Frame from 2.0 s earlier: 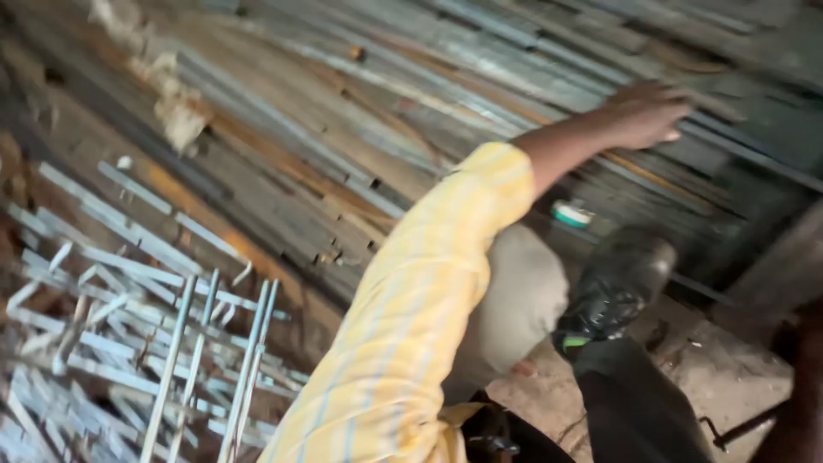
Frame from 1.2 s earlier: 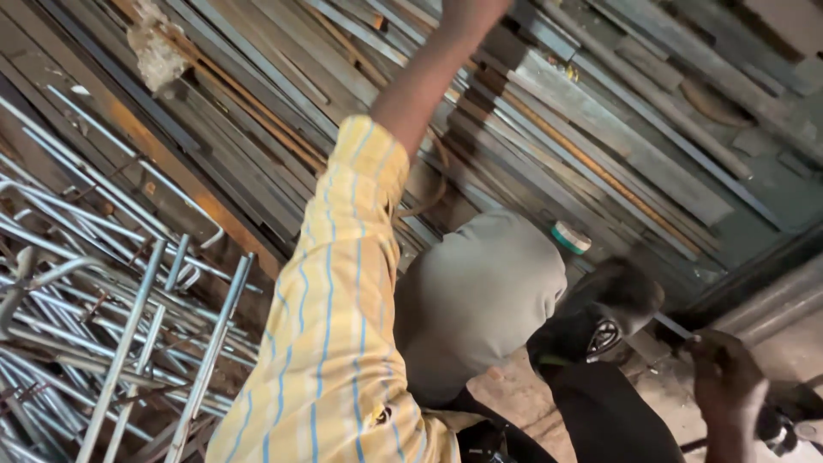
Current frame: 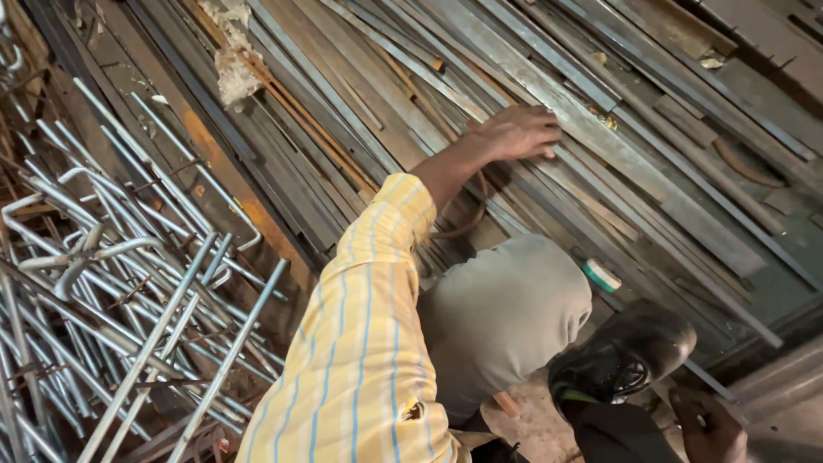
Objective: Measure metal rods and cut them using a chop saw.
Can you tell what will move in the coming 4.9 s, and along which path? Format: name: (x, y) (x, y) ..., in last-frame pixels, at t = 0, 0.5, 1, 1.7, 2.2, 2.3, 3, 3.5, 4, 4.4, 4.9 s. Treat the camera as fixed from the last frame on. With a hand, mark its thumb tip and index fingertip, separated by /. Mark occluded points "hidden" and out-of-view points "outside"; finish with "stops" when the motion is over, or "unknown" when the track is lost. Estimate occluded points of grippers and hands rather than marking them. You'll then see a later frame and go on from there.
green and white tape measure: (602, 275) (602, 275) (602, 275) (602, 275) (602, 275) (602, 275) (602, 275) (614, 262) (705, 285) (743, 344) (685, 238)
long narrow grey metal bar: (604, 193) (599, 183) (646, 230) (747, 248) (695, 243) (715, 233) (776, 248) stops
left hand: (549, 155)/(555, 135) (624, 217)/(632, 200) (562, 160)/(574, 147) (759, 278)/(791, 264) (680, 233)/(662, 215) (688, 219)/(671, 200) (717, 239)/(727, 211) (619, 265)/(639, 238) (707, 285)/(723, 272) (767, 386)/(807, 358) (658, 235)/(665, 218)
right hand: (679, 395)/(681, 392) (726, 316)/(721, 306) outside outside outside (819, 410)/(819, 394) (787, 388)/(778, 373) (770, 360)/(766, 349) (753, 335)/(749, 318) (759, 359)/(755, 353) outside

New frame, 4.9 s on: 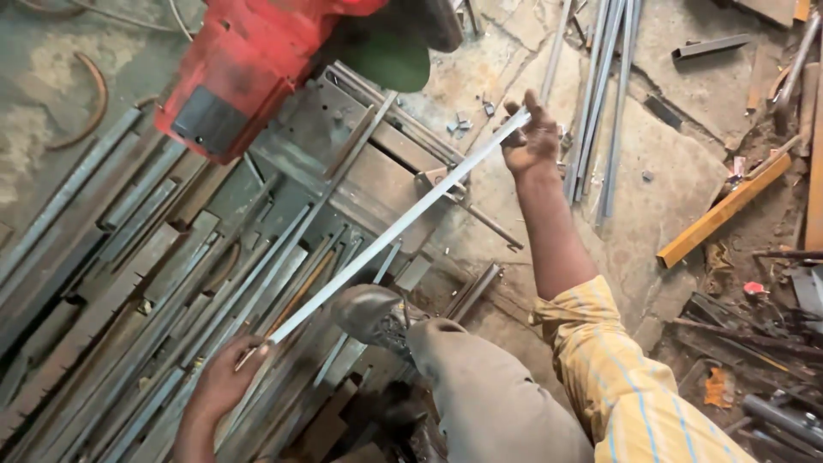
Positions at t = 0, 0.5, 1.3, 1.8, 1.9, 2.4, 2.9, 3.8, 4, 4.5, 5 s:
green and white tape measure: (247, 356) (322, 281) (316, 275) (343, 245) (344, 245) (339, 242) (224, 319) (205, 323) (207, 322) (218, 317) (211, 317)
white chalk stick: hidden hidden hidden hidden hidden hidden (443, 119) (302, 218) (300, 220) (336, 231) (334, 215)
left hand: (270, 347)/(266, 333) (338, 274)/(315, 259) (331, 264)/(322, 269) (363, 227)/(349, 239) (364, 227)/(349, 238) (354, 231)/(337, 236) (241, 308)/(224, 307) (232, 312)/(212, 309) stops
right hand: (522, 97)/(513, 107) (376, 220)/(371, 220) (468, 45)/(467, 45) (461, 77)/(460, 69) (459, 79)/(459, 71) (456, 82)/(457, 75) (442, 134)/(436, 114) (305, 219)/(299, 214) (303, 219)/(296, 216) (345, 220)/(346, 220) (350, 211)/(316, 193)

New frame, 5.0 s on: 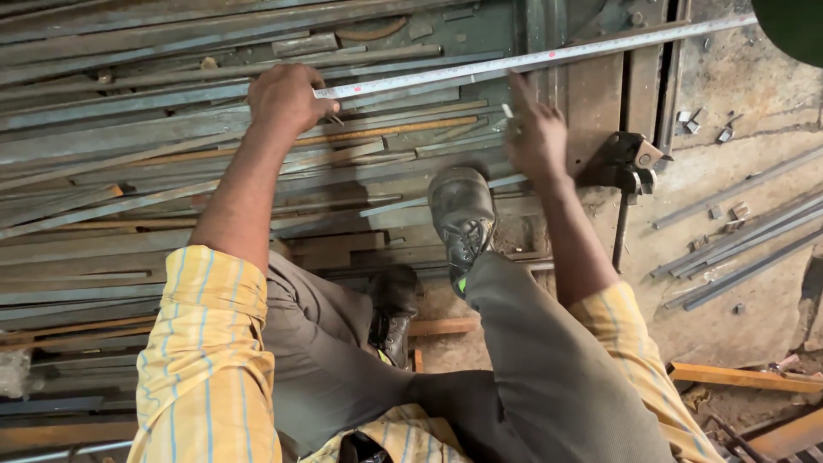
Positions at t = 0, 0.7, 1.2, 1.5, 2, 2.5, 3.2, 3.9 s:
green and white tape measure: (312, 94) (312, 95) (313, 93) (314, 93) (314, 94) (320, 95) (392, 132) hidden
white chalk stick: (508, 113) (482, 108) (488, 83) (489, 82) (491, 82) hidden hidden (620, 123)
left hand: (336, 109)/(319, 90) (335, 113)/(318, 90) (337, 112)/(319, 90) (338, 112)/(322, 92) (341, 113)/(322, 93) (345, 113)/(328, 94) (426, 142)/(395, 133) (558, 128)/(521, 112)
right hand: (519, 122)/(514, 74) (486, 115)/(481, 89) (485, 85)/(491, 81) (487, 83)/(491, 77) (485, 81)/(483, 72) (580, 119)/(572, 106) (647, 89)/(623, 86) (560, 130)/(526, 125)

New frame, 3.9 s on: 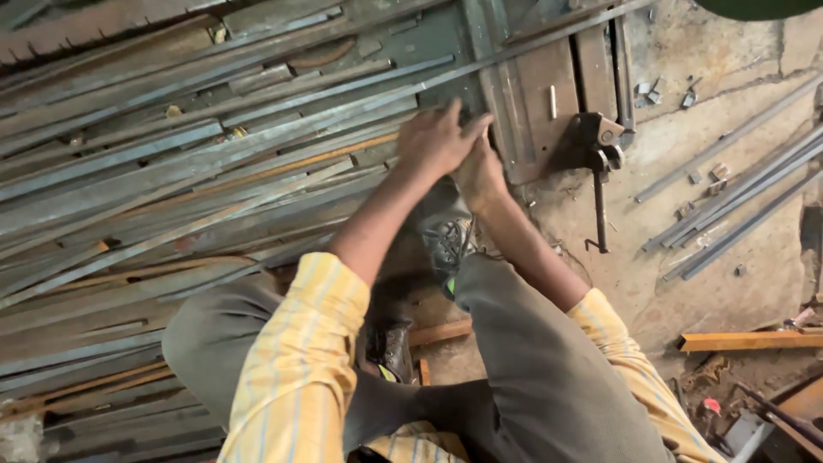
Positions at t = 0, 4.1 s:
red chop saw: (759, 9) (486, 135)
left hand: (486, 120)/(452, 111) (326, 52)/(313, 42)
right hand: (496, 120)/(465, 122) (567, 159)/(573, 165)

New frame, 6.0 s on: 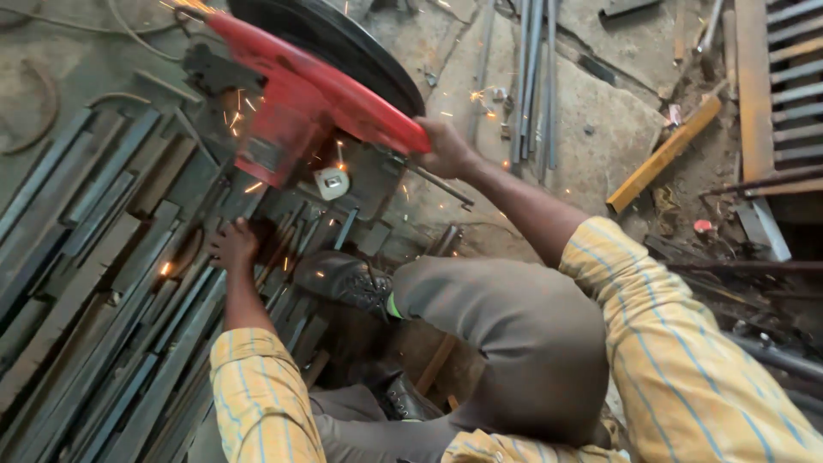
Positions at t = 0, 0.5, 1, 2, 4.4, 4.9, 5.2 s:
long narrow grey metal bar: (242, 212) (254, 196) (230, 248) (121, 293) hidden hidden hidden
red chop saw: (315, 87) (256, 93) (333, 59) (333, 59) hidden hidden hidden
short narrow grey metal bar piece: hidden hidden (325, 94) (370, 67) hidden hidden hidden
left hand: (240, 214)/(227, 219) (265, 203)/(251, 212) (217, 278)/(203, 269) (124, 352)/(120, 376) (203, 385)/(193, 398) (225, 412)/(202, 423) (228, 426)/(175, 437)
right hand: (407, 152)/(403, 133) (432, 35)/(438, 25) unknown

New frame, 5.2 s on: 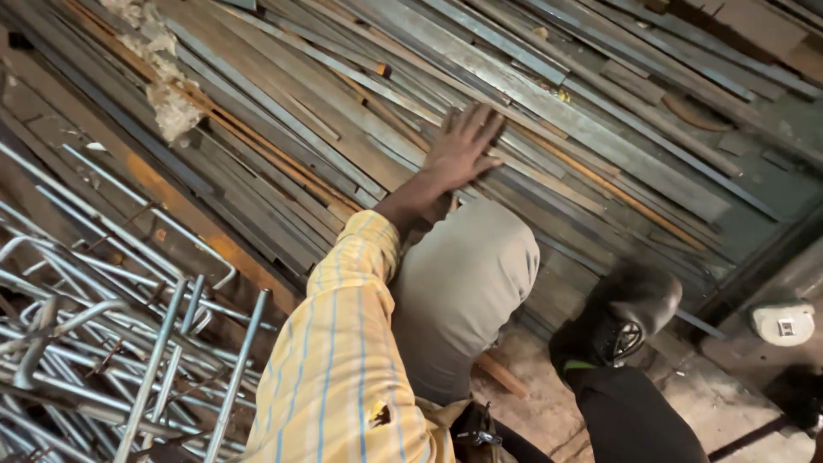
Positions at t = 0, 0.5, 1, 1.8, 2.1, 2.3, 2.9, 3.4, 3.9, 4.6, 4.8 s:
wide flat grey steel bar: (566, 116) (566, 116) (566, 116) (566, 116) (566, 116) (566, 116) (479, 70) (510, 101) (521, 95) (499, 105) (493, 90)
left hand: (501, 164)/(501, 115) (471, 120)/(449, 67) (455, 108)/(432, 87) (449, 108)/(425, 88) (449, 107)/(429, 84) (452, 108)/(430, 87) (450, 103)/(428, 82) (450, 109)/(421, 60) (449, 115)/(416, 58) (450, 111)/(419, 56) (449, 108)/(421, 61)

